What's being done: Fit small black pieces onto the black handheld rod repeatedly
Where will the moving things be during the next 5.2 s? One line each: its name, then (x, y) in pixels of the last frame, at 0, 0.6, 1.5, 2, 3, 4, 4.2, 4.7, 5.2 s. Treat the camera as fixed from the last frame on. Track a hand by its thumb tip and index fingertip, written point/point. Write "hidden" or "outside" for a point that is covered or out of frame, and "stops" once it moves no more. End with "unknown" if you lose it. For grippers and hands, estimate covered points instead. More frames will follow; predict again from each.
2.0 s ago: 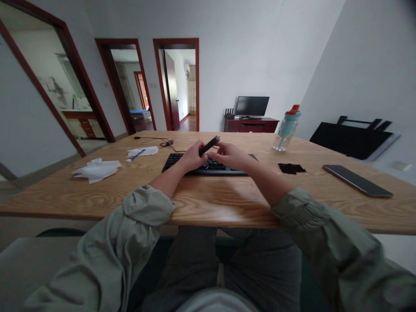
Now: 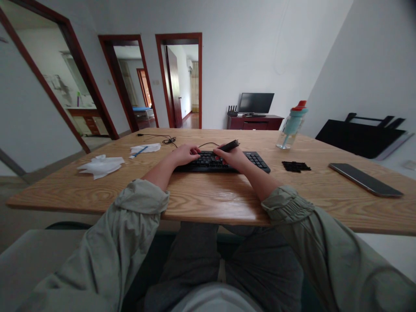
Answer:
left hand: (200, 157)/(201, 155) (200, 156)/(200, 155) (201, 157)/(201, 156) (202, 158)/(202, 153) (203, 159)/(203, 155) (204, 161)/(204, 157) (204, 161)/(204, 157) (204, 162)/(204, 161) (204, 163)/(207, 164)
right hand: (213, 149)/(214, 152) (212, 152)/(214, 156) stops

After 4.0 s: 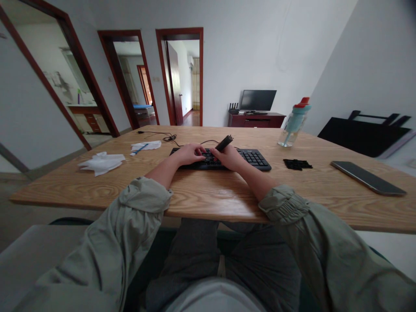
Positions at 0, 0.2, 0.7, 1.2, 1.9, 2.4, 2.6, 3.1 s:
black handheld rod tool: (223, 144) (221, 143) (223, 145) (222, 145) (224, 149) (220, 143) (215, 141) (212, 143)
left hand: (205, 159)/(205, 154) (205, 159)/(205, 155) (205, 159)/(205, 158) (204, 161)/(208, 162) (214, 160)/(218, 154) (211, 159)/(218, 153) (211, 158)/(216, 152) (208, 151)/(206, 149)
right hand: (211, 149)/(215, 157) (210, 149)/(213, 156) (211, 148)/(216, 155) (211, 151)/(215, 156) (217, 159)/(214, 155) (214, 155)/(211, 150) (218, 154)/(214, 151) (213, 162)/(207, 159)

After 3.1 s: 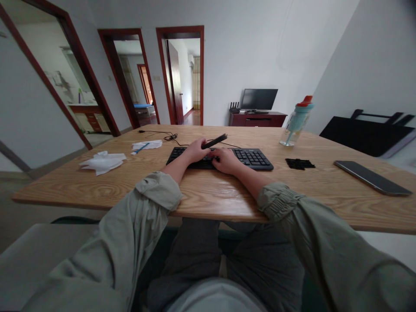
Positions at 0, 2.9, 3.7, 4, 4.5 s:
black handheld rod tool: (213, 142) (182, 124) (187, 127) stops
left hand: (210, 150)/(207, 148) (188, 131)/(185, 134) (191, 134)/(189, 136) stops

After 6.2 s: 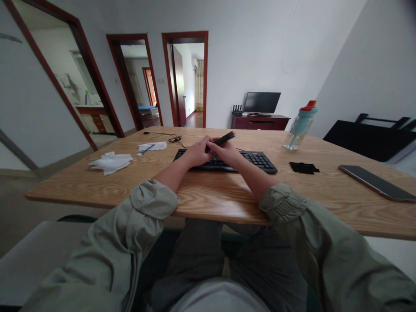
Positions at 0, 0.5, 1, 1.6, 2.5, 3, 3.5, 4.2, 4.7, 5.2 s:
black handheld rod tool: (221, 140) (232, 142) (228, 146) (228, 147) (224, 151) (224, 149) (225, 148) (225, 150) (221, 147) (223, 145)
left hand: (211, 152)/(215, 143) (213, 153)/(213, 150) (205, 147)/(204, 147) (203, 150)/(203, 150) (205, 155)/(205, 155) (206, 159)/(206, 158) (206, 160)/(208, 161) (216, 158)/(215, 151) (217, 151)/(217, 150) (216, 149)/(215, 144)
right hand: (206, 142)/(205, 144) (222, 139)/(222, 146) (218, 144)/(218, 150) (216, 148)/(218, 152) (212, 150)/(213, 151) (214, 149)/(216, 151) (213, 149)/(217, 153) (218, 156)/(215, 153) (222, 155)/(220, 147) (225, 156)/(222, 155)

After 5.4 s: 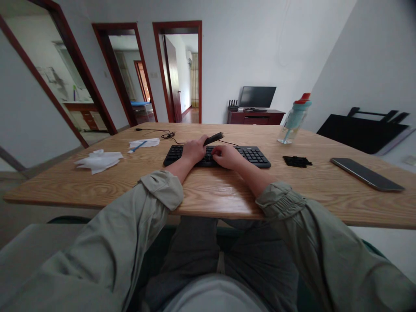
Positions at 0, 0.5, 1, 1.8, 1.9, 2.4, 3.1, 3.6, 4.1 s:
black handheld rod tool: (212, 140) (204, 135) (204, 135) (174, 122) (172, 122) (178, 124) (182, 125) stops
left hand: (204, 144)/(207, 139) (204, 141)/(204, 139) (205, 140)/(204, 138) (182, 127)/(181, 126) (179, 126)/(178, 125) (184, 129)/(183, 127) (186, 130)/(186, 127) stops
right hand: (214, 156)/(212, 156) (206, 160)/(203, 158) (204, 158)/(202, 160) (203, 160)/(200, 152) (203, 161)/(201, 158) (203, 162)/(199, 160) (251, 151)/(248, 149) (317, 170)/(318, 170) (316, 169)/(314, 169)

